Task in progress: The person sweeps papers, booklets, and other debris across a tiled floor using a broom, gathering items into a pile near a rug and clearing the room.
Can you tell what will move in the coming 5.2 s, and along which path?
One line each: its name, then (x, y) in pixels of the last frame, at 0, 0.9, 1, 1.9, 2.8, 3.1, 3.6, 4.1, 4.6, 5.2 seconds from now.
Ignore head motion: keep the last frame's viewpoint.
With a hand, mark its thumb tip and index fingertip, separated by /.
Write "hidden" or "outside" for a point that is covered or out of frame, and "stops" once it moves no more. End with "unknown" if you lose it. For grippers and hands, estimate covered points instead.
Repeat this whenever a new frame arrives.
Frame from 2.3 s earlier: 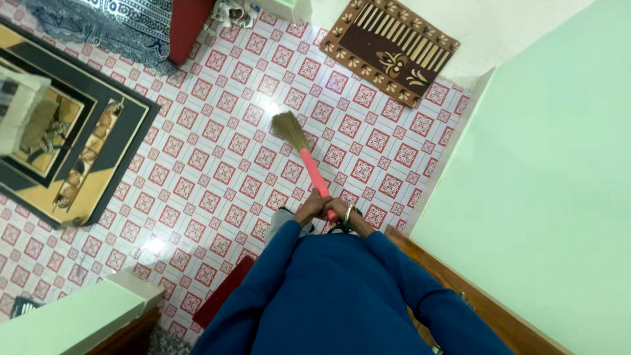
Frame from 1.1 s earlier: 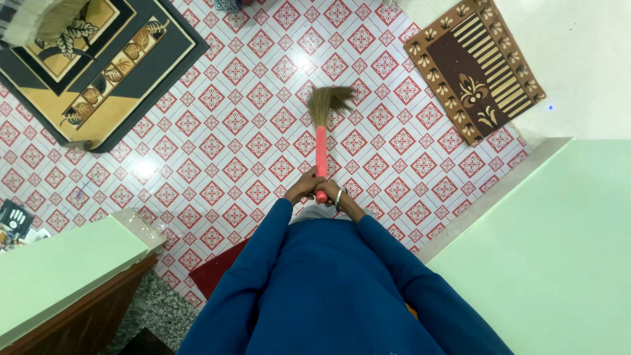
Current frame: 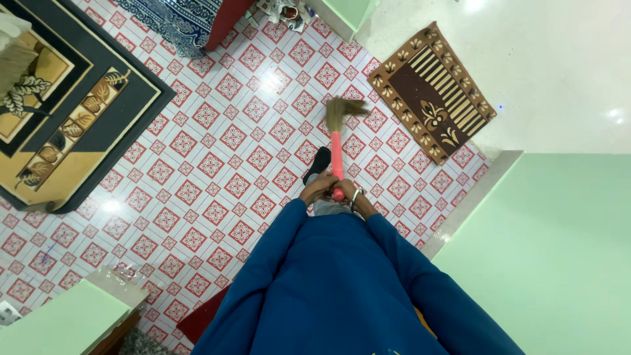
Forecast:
grass broom with pink handle: (336, 140) (361, 72) (361, 72) outside outside outside outside outside outside outside
left hand: (341, 177)/(339, 177) (343, 122)/(341, 122) (345, 119)/(342, 119) (329, 46)/(329, 55) outside/(319, 21) outside (327, 25)/(324, 25) outside (308, 22)/(311, 33) outside
right hand: (330, 184)/(329, 188) (328, 124)/(325, 124) (331, 121)/(329, 119) (309, 41)/(308, 47) (310, 13)/(315, 22) outside (317, 33)/(314, 39) outside (300, 23)/(300, 32) outside

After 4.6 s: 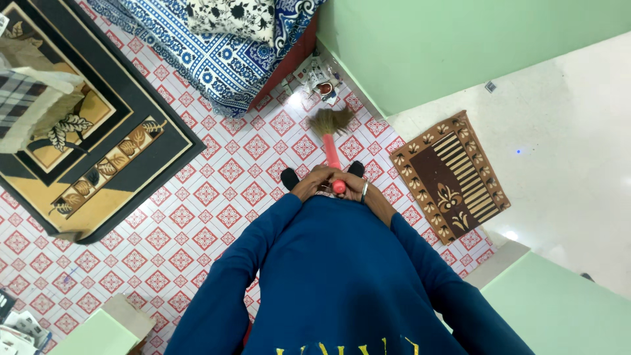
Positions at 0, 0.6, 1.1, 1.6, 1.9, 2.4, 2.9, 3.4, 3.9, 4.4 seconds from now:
grass broom with pink handle: (329, 143) (316, 110) (303, 129) (348, 108) (343, 139) (317, 262) (347, 264) (318, 256) (289, 312) (241, 241)
left hand: (338, 171)/(339, 175) (315, 165)/(310, 150) (347, 143)/(335, 143) (381, 132)/(374, 133) (399, 161)/(393, 164) (370, 234)/(373, 230) (386, 255)/(385, 242) (360, 258)/(355, 249) (318, 284)/(321, 281) (276, 240)/(279, 236)
right hand: (331, 177)/(329, 181) (305, 176)/(308, 180) (351, 152)/(352, 154) (374, 145)/(367, 147) (397, 179)/(391, 173) (394, 241)/(375, 233) (400, 241)/(393, 235) (379, 278)/(363, 257) (331, 268)/(337, 267) (285, 252)/(284, 250)

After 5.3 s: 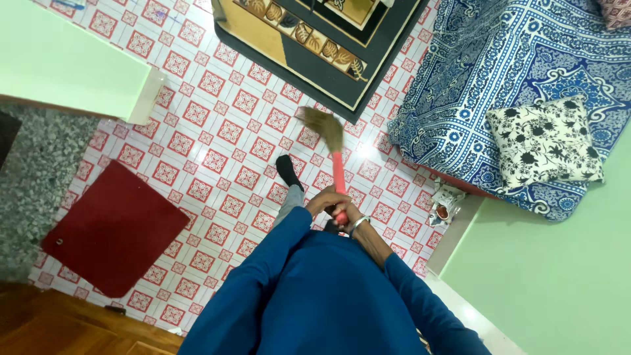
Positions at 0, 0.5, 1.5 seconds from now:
grass broom with pink handle: (337, 159) (357, 141) (306, 25)
left hand: (351, 198)/(345, 198) (348, 170)/(346, 162) (328, 75)/(320, 74)
right hand: (335, 211)/(336, 208) (329, 168)/(328, 167) (322, 99)/(322, 98)

